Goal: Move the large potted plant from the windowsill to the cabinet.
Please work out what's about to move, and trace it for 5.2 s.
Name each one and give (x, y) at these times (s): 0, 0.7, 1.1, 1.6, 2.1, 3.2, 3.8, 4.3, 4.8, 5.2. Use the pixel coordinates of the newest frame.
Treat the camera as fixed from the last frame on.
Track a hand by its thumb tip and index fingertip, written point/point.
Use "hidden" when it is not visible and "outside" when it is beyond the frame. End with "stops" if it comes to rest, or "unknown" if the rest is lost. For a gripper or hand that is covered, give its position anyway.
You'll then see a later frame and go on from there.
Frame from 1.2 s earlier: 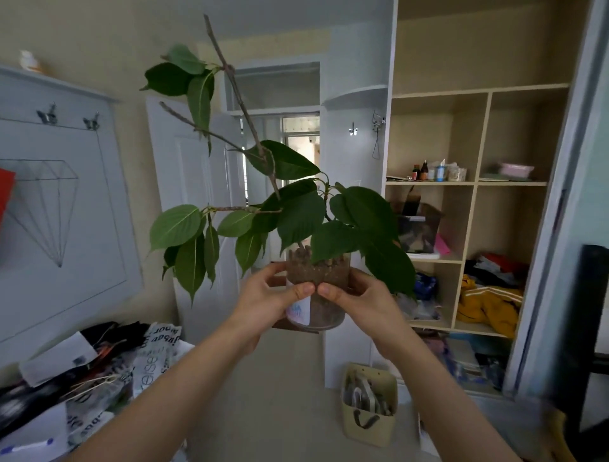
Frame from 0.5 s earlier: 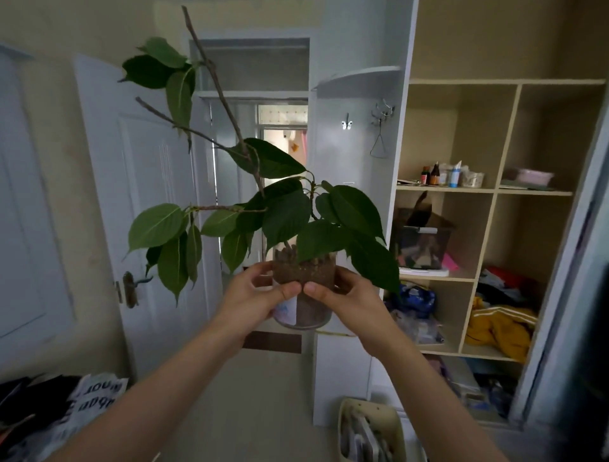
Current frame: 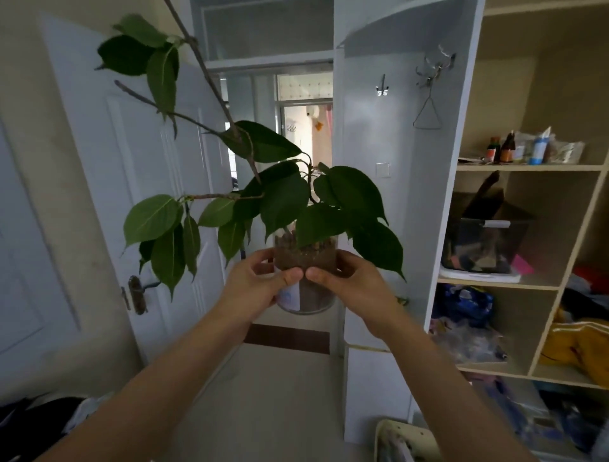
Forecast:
large leafy plant in a clear pot: (304, 250) (294, 204) (312, 199) (316, 186) (326, 180) (372, 183) (375, 188) (384, 192) (386, 211) (381, 229)
left hand: (302, 269)/(286, 251) (290, 213)/(288, 204) (308, 205)/(305, 197) (310, 189)/(311, 185) (322, 185)/(326, 180) (367, 187)/(371, 181) (368, 191)/(377, 187) (379, 194)/(386, 189) (381, 213)/(388, 208) (377, 232)/(386, 226)
right hand: (305, 269)/(316, 255) (289, 210)/(301, 206) (310, 204)/(322, 200) (313, 190)/(322, 187) (319, 182)/(332, 181) (364, 185)/(378, 185) (367, 191)/(380, 192) (377, 194)/(388, 193) (380, 213)/(391, 213) (373, 229)/(384, 229)

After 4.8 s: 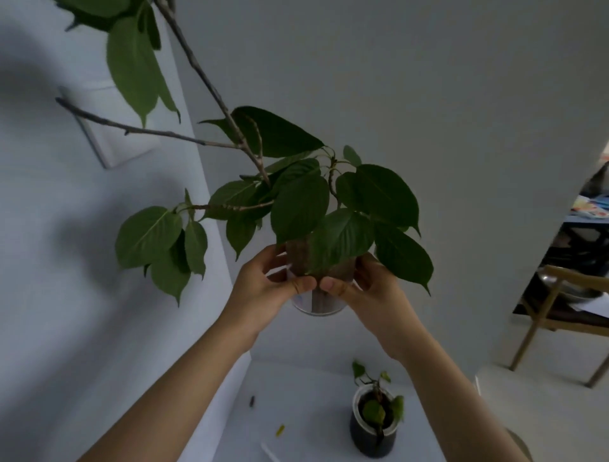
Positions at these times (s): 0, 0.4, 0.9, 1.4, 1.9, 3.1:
large leafy plant in a clear pot: (320, 257) (317, 313) (317, 361) (308, 388) (304, 403) (301, 412)
left hand: (314, 276)/(298, 244) (312, 330)/(300, 296) (313, 377)/(302, 344) (302, 408)/(296, 371) (300, 419)/(293, 393) (299, 430)/(293, 403)
right hand: (320, 279)/(332, 250) (318, 337)/(328, 306) (318, 385)/(329, 348) (308, 402)/(318, 380) (305, 420)/(314, 391) (302, 428)/(314, 402)

